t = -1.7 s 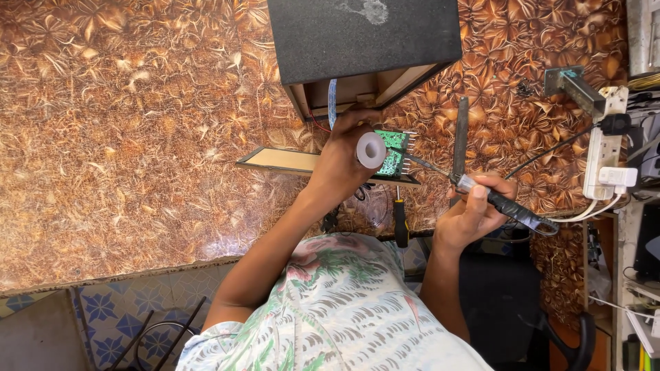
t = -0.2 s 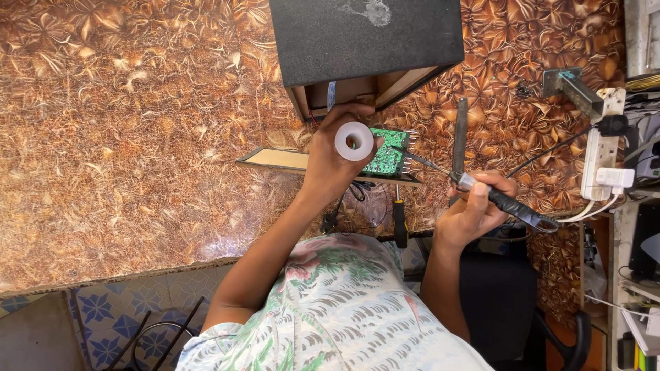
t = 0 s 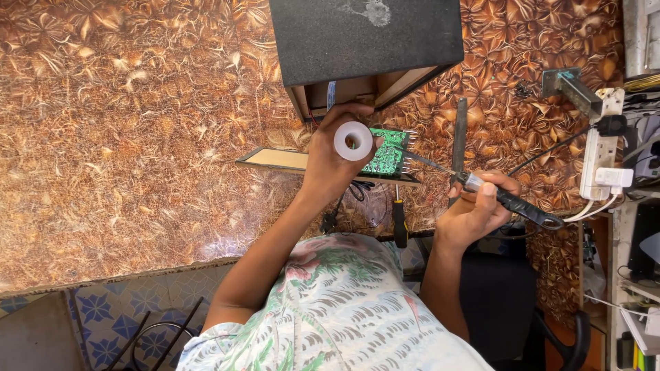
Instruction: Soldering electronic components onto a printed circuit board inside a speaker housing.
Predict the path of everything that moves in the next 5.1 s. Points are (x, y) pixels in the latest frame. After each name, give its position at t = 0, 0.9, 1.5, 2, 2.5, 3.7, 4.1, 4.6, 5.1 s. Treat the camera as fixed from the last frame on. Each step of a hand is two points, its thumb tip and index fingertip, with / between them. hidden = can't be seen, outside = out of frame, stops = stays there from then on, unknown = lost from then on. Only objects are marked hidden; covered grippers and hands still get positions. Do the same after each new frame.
black-handled soldering iron: (480, 187) (475, 186) (482, 179) (479, 174) (477, 177) (465, 195) (462, 198) stops
white spool of solder wire: (353, 141) (354, 144) (356, 145) (354, 146) (352, 148) (355, 149) (361, 152) stops
left hand: (381, 136)/(369, 138) (383, 141)/(370, 139) (382, 143)/(368, 140) (381, 145)/(367, 142) (379, 146)/(365, 143) (379, 149)/(364, 145) (383, 155)/(366, 146) stops
right hand: (490, 185)/(487, 181) (484, 181)/(483, 178) (494, 175)/(488, 170) (487, 170)/(484, 166) (484, 173)/(482, 170) (468, 194)/(472, 191) (465, 196)/(470, 192) (469, 201)/(473, 196) (460, 201)/(467, 196)

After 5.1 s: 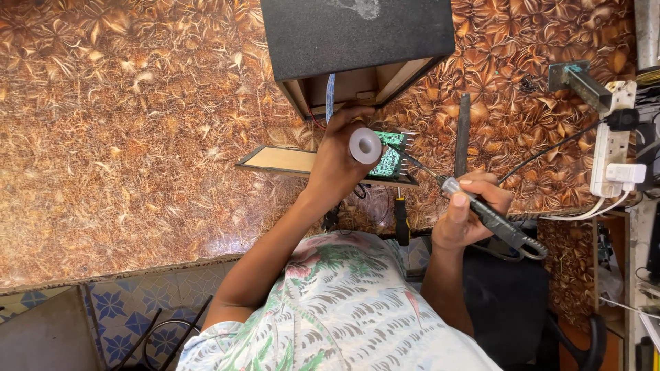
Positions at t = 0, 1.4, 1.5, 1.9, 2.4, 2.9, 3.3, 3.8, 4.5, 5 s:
black-handled soldering iron: (460, 193) (469, 196) (472, 195) (473, 189) (493, 187) (530, 183) (562, 180) (480, 178) (465, 173) (456, 172)
white spool of solder wire: (365, 146) (333, 135) (330, 136) (318, 138) (316, 141) (316, 144) (317, 142) (323, 143) stops
speaker back panel with green circuit board: (355, 167) (349, 165) (349, 164) (347, 163) (347, 163) (354, 152) (356, 133) (353, 120) (348, 118) (342, 120)
left hand: (385, 150)/(369, 143) (366, 126)/(355, 121) (364, 125)/(353, 126) (355, 124)/(344, 125) (352, 131)/(342, 130) (352, 135)/(340, 135) (352, 134)/(342, 135) (358, 135)/(346, 139) (359, 132)/(347, 134) (360, 135)/(347, 133)
right hand: (460, 195)/(468, 190) (471, 197)/(478, 191) (478, 197)/(483, 192) (482, 188)/(486, 181) (511, 194)/(504, 186) (650, 212)/(632, 192) (584, 196)/(572, 177) (510, 173)/(498, 175) (488, 177)/(483, 172) (476, 174)/(478, 172)

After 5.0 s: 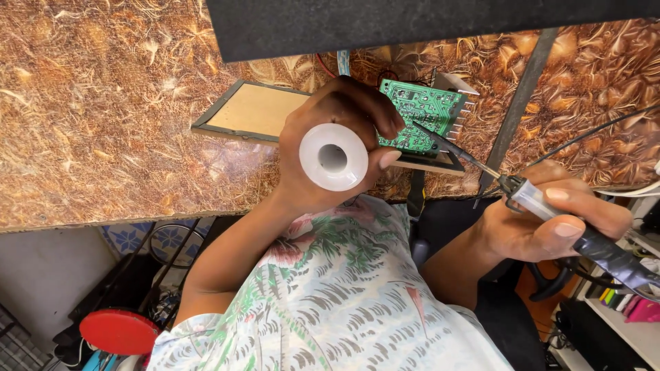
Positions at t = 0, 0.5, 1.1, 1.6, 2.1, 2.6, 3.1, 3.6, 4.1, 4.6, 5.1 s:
black-handled soldering iron: (529, 197) (528, 195) (525, 196) (530, 197) (605, 232) (498, 218) (491, 196) (523, 195) (520, 189) (629, 211) (613, 221)
white spool of solder wire: (333, 158) (336, 157) (343, 145) (356, 104) (362, 128) (351, 184) (350, 187) (362, 184) (360, 168) (358, 125) (366, 129)
speaker back panel with green circuit board: (373, 135) (372, 136) (379, 146) (383, 139) (390, 141) (383, 141) stops
left hand: (399, 154)/(376, 144) (401, 153)/(378, 144) (408, 136)/(379, 131) (409, 128)/(379, 100) (389, 161)/(391, 140) (377, 214)/(385, 193) (381, 219)/(388, 197) (386, 211)/(409, 184) (397, 187)/(398, 166) (397, 136)/(389, 103) (390, 142)/(391, 102)
right hand: (567, 220)/(563, 201) (561, 216)/(558, 199) (558, 216)/(554, 201) (562, 217)/(561, 202) (562, 284)/(594, 262) (383, 203)/(422, 228) (389, 193)/(415, 204) (414, 187)/(437, 196) (412, 180)/(440, 187) (562, 293)/outside (618, 265)/(629, 239)

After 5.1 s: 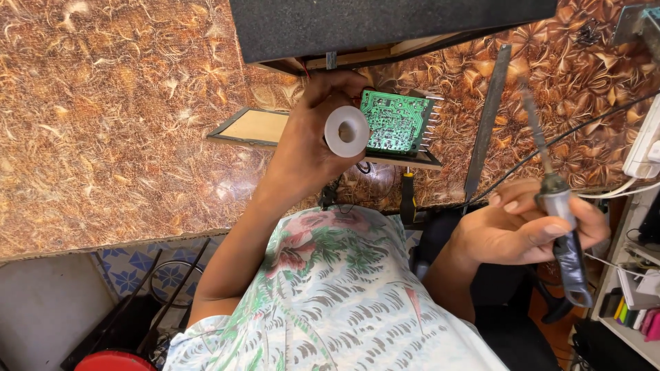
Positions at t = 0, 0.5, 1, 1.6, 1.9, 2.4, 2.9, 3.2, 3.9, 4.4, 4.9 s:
black-handled soldering iron: (553, 191) (470, 208) (457, 206) (450, 204) (448, 204) (451, 206) (443, 208) (441, 207) (433, 211) stops
right hand: (561, 225)/(570, 205) (477, 228)/(482, 221) (458, 225)/(457, 212) (453, 223)/(454, 210) (446, 221)/(449, 211) (449, 226)/(450, 213) (440, 227)/(441, 213) (438, 226)/(440, 213) (426, 232)/(425, 218) stops

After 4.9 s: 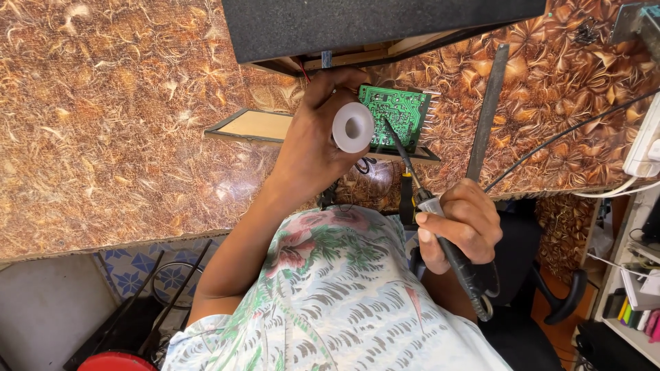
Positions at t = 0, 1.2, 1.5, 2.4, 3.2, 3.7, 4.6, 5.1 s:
black-handled soldering iron: (431, 210) (540, 194) (521, 229) (502, 114) (617, 81) outside hidden hidden
white spool of solder wire: (353, 128) (317, 136) (332, 128) (340, 187) (207, 139) (203, 108) stops
speaker back panel with green circuit board: (356, 136) (355, 148) (355, 149) (357, 122) (357, 122) (357, 122) (351, 126) (344, 144)
left hand: (364, 131)/(360, 117) (359, 133)/(345, 129) (366, 142)/(353, 135) (376, 233)/(374, 208) (240, 138)/(213, 129) (291, 137)/(286, 132) (338, 151)/(331, 144) (326, 162)/(325, 157)
right hand: (425, 229)/(423, 215) (521, 198)/(525, 179) (533, 249)/(532, 227) (479, 133)/(498, 115) (623, 107)/(631, 82) (603, 12)/outside (564, 5)/outside outside

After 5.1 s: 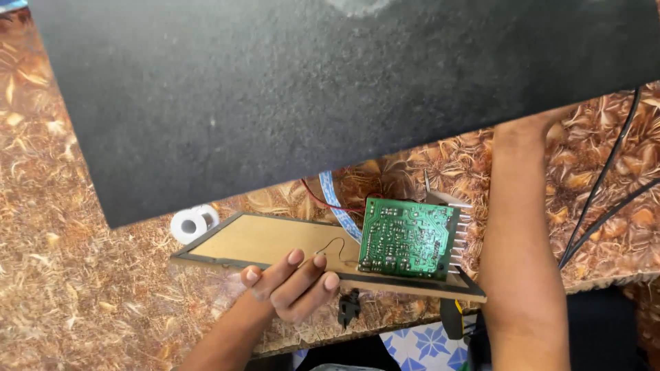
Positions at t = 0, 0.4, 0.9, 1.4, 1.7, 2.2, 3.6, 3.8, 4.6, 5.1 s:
black-handled soldering iron: hidden hidden hidden hidden hidden (577, 56) outside (590, 341) outside outside
white spool of solder wire: (193, 225) (193, 225) (193, 225) (193, 225) (193, 225) (193, 225) (230, 289) (323, 360) (363, 351) (345, 338)
speaker back panel with green circuit board: (353, 258) (347, 251) (348, 245) (352, 239) (357, 235) (361, 244) (325, 238) stops
left hand: (332, 282)/(329, 277) (327, 271)/(326, 270) (326, 270)/(328, 265) (326, 267)/(329, 264) (332, 259)/(342, 252) (345, 283)/(342, 258) (253, 287)/(226, 285) outside outside/(407, 344) outside/(397, 360)
right hand: (589, 49)/(560, 38) (539, 123)/(519, 115) (521, 147)/(502, 140) (541, 90)/(515, 84) (548, 74)/(521, 71) (629, 50)/(586, 41) outside (579, 360)/(590, 355) outside outside

